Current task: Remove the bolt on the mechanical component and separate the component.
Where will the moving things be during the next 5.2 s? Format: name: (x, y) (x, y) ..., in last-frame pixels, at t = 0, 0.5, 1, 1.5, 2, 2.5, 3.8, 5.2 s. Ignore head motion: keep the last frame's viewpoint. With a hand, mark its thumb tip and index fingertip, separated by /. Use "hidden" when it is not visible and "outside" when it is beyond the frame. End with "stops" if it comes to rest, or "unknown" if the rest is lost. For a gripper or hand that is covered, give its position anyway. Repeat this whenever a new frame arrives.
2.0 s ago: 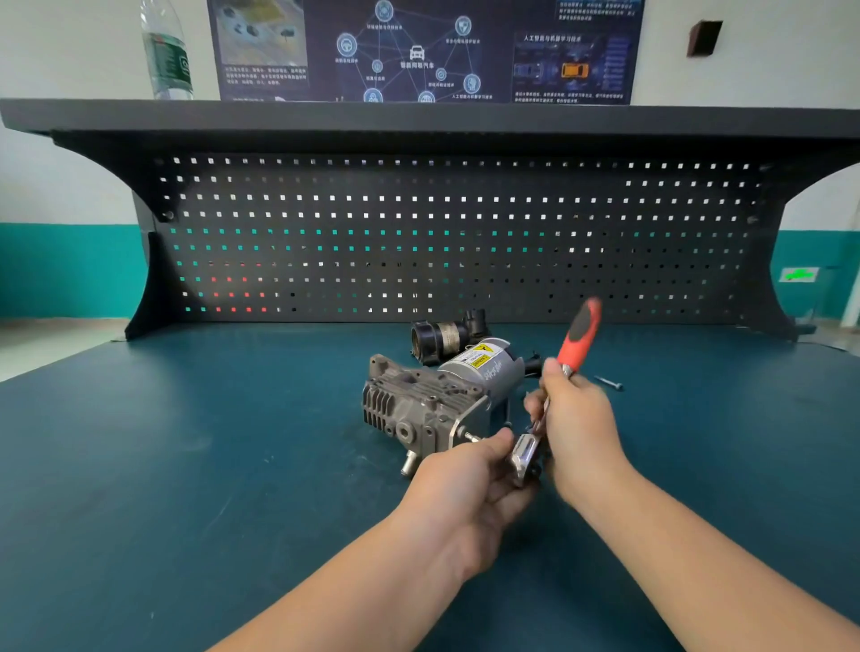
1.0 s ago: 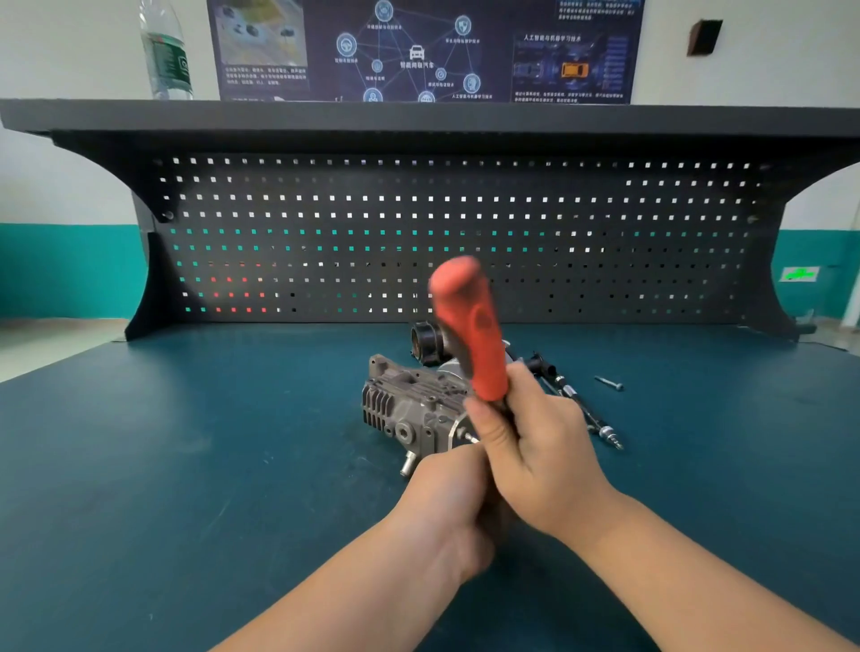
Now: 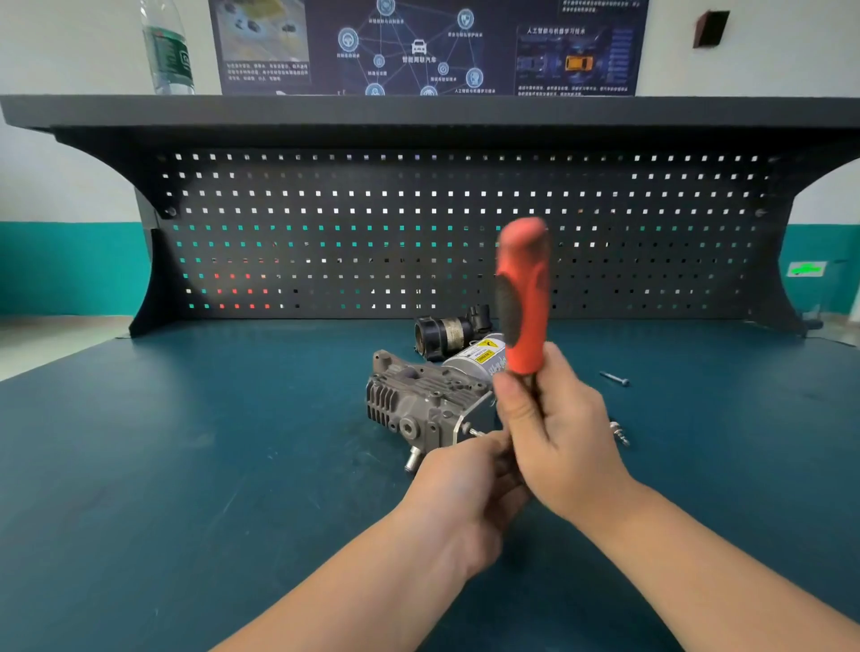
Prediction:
ratchet wrench with red and black handle: (527, 366) (561, 398) (571, 356) (555, 348) (559, 403) (492, 390) (536, 349) (559, 406)
left hand: (524, 440)/(541, 437) (527, 443)/(537, 446) (527, 442)/(536, 443) (526, 445)/(541, 441) (528, 438)/(532, 446) (513, 432)/(527, 422) (524, 444)/(539, 442) (526, 439)/(536, 443)
right hand: (500, 370)/(502, 388) (549, 373)/(541, 391) (554, 336)/(547, 374) (533, 339)/(533, 375) (551, 371)/(542, 390) (470, 393)/(480, 394) (511, 347)/(521, 380) (549, 378)/(543, 392)

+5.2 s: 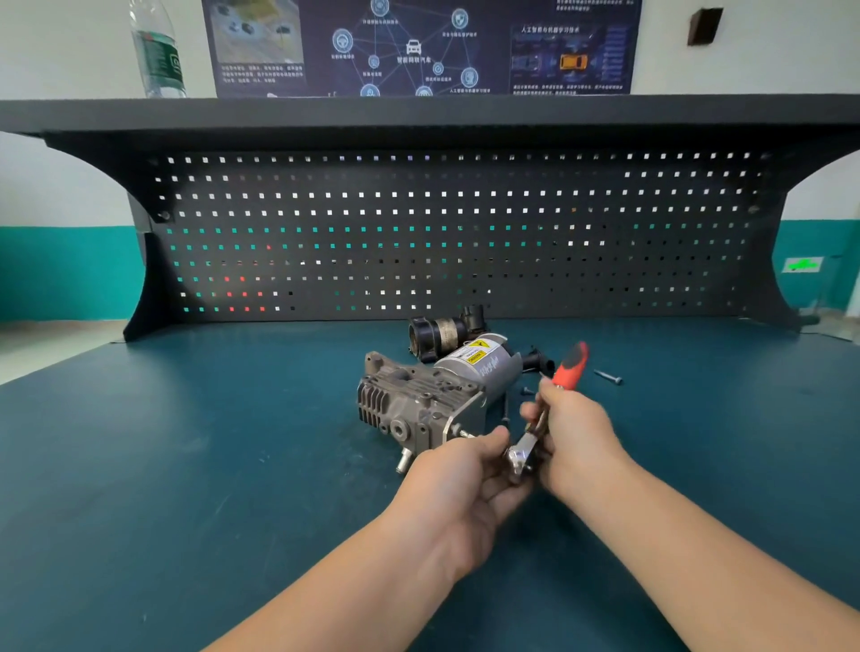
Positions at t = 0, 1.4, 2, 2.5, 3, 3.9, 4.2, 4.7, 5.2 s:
ratchet wrench with red and black handle: (550, 406) (553, 397) (528, 347) (555, 392) (475, 388) (520, 350) (491, 364) (550, 397) (466, 391)
left hand: (516, 439)/(525, 443) (512, 440)/(515, 443) (515, 445)/(530, 441) (515, 441)/(520, 443) (500, 432)/(521, 424) (516, 441)/(530, 444) (514, 439)/(535, 429) (519, 447)/(525, 451) (500, 431)/(525, 425)
right hand: (539, 378)/(534, 392) (543, 367)/(533, 387) (503, 342)/(508, 377) (545, 365)/(537, 386) (457, 396)/(470, 403) (493, 353)/(499, 379) (470, 371)/(472, 390) (536, 372)/(530, 389) (451, 400)/(456, 405)

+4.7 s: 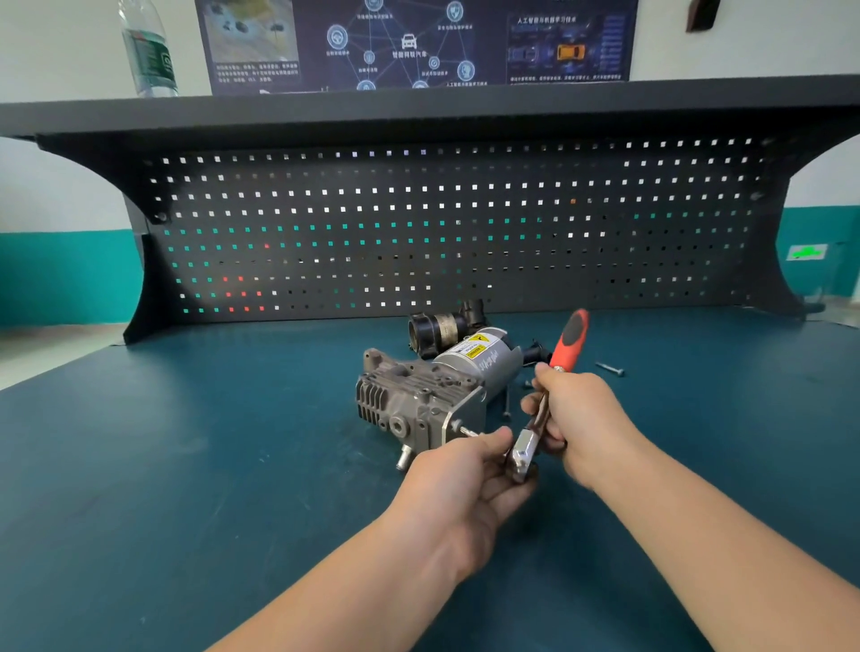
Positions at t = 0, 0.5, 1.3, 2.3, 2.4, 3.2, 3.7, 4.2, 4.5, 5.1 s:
ratchet wrench with red and black handle: (551, 390) (425, 381) (549, 369) (550, 402) (551, 390) (545, 338) (561, 356) (519, 333) (549, 393) (441, 357)
left hand: (520, 441)/(526, 445) (500, 426)/(525, 419) (516, 437)/(525, 439) (518, 438)/(527, 440) (516, 436)/(526, 438) (518, 431)/(535, 435) (518, 431)/(528, 440) (515, 433)/(533, 435) (515, 437)/(527, 443) (518, 432)/(536, 431)
right hand: (536, 365)/(531, 382) (448, 394)/(454, 400) (541, 346)/(532, 369) (537, 376)/(532, 390) (539, 362)/(534, 381) (521, 320)/(521, 358) (540, 331)/(536, 365) (503, 332)/(510, 369) (535, 374)/(531, 389) (473, 361)/(487, 381)

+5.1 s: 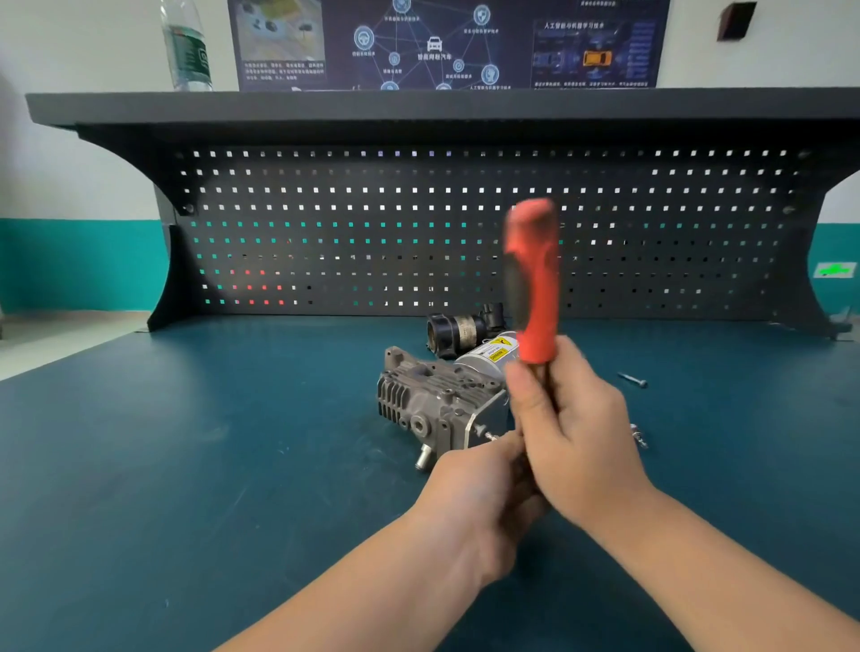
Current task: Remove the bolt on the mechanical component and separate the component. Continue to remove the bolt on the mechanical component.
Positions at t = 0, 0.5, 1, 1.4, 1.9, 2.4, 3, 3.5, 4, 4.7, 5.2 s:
ratchet wrench with red and black handle: hidden (590, 370) (586, 390) (632, 398) (740, 408) (736, 413) (629, 398) stops
grey metal compressor with cylindrical motor: (457, 387) (457, 387) (457, 387) (457, 387) (457, 387) (457, 387) (470, 383) (415, 391) (396, 391) (370, 398) (430, 370)
left hand: (543, 438)/(563, 438) (543, 436)/(556, 441) (491, 413)/(517, 428) (561, 441)/(584, 465) (544, 392)/(542, 417) (591, 364)/(549, 381) (476, 446)/(435, 354) (385, 439)/(378, 338) (364, 354)/(342, 398) (381, 331)/(357, 356) (485, 325)/(432, 312)
right hand: (507, 363)/(519, 385) (568, 343)/(559, 375) (563, 363)/(557, 380) (570, 390)/(584, 399) (678, 382)/(680, 370) (657, 391)/(696, 367) (536, 413)/(496, 343) (465, 429)/(447, 374) (381, 427)/(420, 392) (332, 392)/(377, 393) (440, 367)/(451, 376)

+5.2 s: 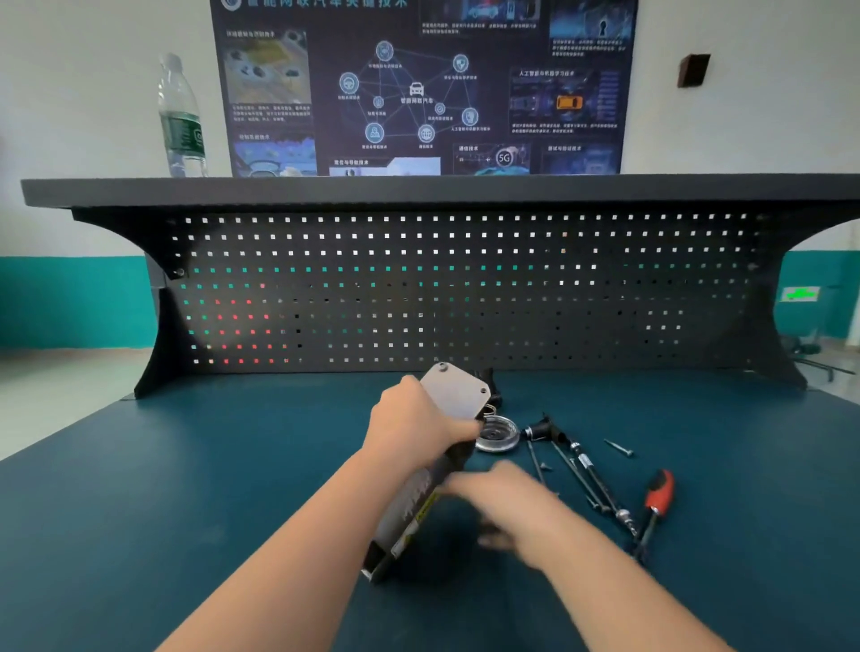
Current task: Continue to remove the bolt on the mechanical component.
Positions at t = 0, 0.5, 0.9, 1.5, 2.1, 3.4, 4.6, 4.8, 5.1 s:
ratchet wrench with red and black handle: (652, 518) (652, 518) (652, 518) (653, 473) (618, 452) (522, 451) (594, 460) (594, 452) (601, 442)
grey metal compressor with cylindrical motor: (427, 473) (434, 508) (423, 502) (426, 504) (430, 500) (430, 500) (430, 500) (408, 502) (417, 508)
small silver bolt: hidden hidden (521, 478) (521, 478) (522, 478) hidden (510, 458) stops
left hand: (478, 423)/(426, 406) (522, 545)/(496, 447) (501, 502)/(470, 439) (501, 493)/(466, 440) (568, 496)/(578, 505) (552, 481)/(563, 480) (547, 473)/(554, 484) (493, 427)/(484, 441) (493, 497)/(461, 426)
right hand: (436, 468)/(447, 474) (506, 476)/(507, 455) (554, 462)/(578, 467) (629, 474)/(630, 491) (591, 453)/(600, 451) (522, 451)/(520, 450) (582, 442)/(583, 451) (578, 436)/(579, 446) (582, 429)/(580, 443)

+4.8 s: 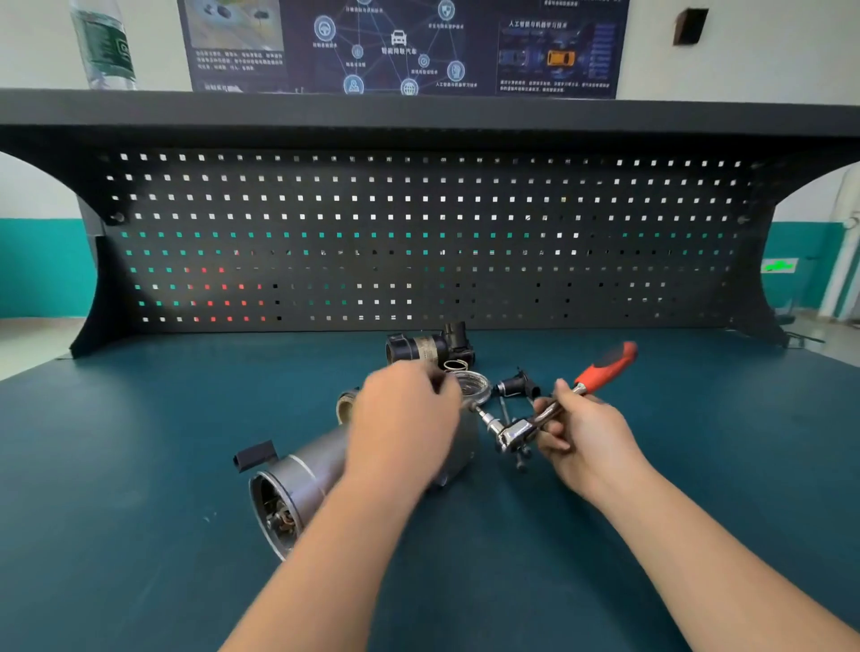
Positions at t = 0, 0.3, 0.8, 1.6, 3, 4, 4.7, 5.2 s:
ratchet wrench with red and black handle: (567, 397) (574, 384) (552, 392) (523, 371) (536, 403) (576, 378) (564, 381) (522, 413)
grey metal compressor with cylindrical motor: (356, 457) (371, 464) (300, 523) (325, 517) (325, 517) (319, 512) (311, 520) (305, 515)
small silver bolt: (474, 407) (475, 407) (447, 453) (443, 448) (442, 438) hidden (461, 474) (461, 475)
left hand: (454, 372)/(445, 389) (455, 450)/(424, 376) (454, 446)/(431, 452) (501, 451)/(510, 452) (495, 445)/(499, 449) (488, 428)/(489, 467) (468, 481)/(484, 435) (454, 474)/(469, 424)
right hand: (552, 385)/(552, 395) (556, 376)/(554, 391) (516, 392)/(519, 414) (496, 375)/(501, 394) (522, 385)/(518, 403) (566, 365)/(550, 382) (547, 367)/(546, 400) (491, 413)/(500, 412)

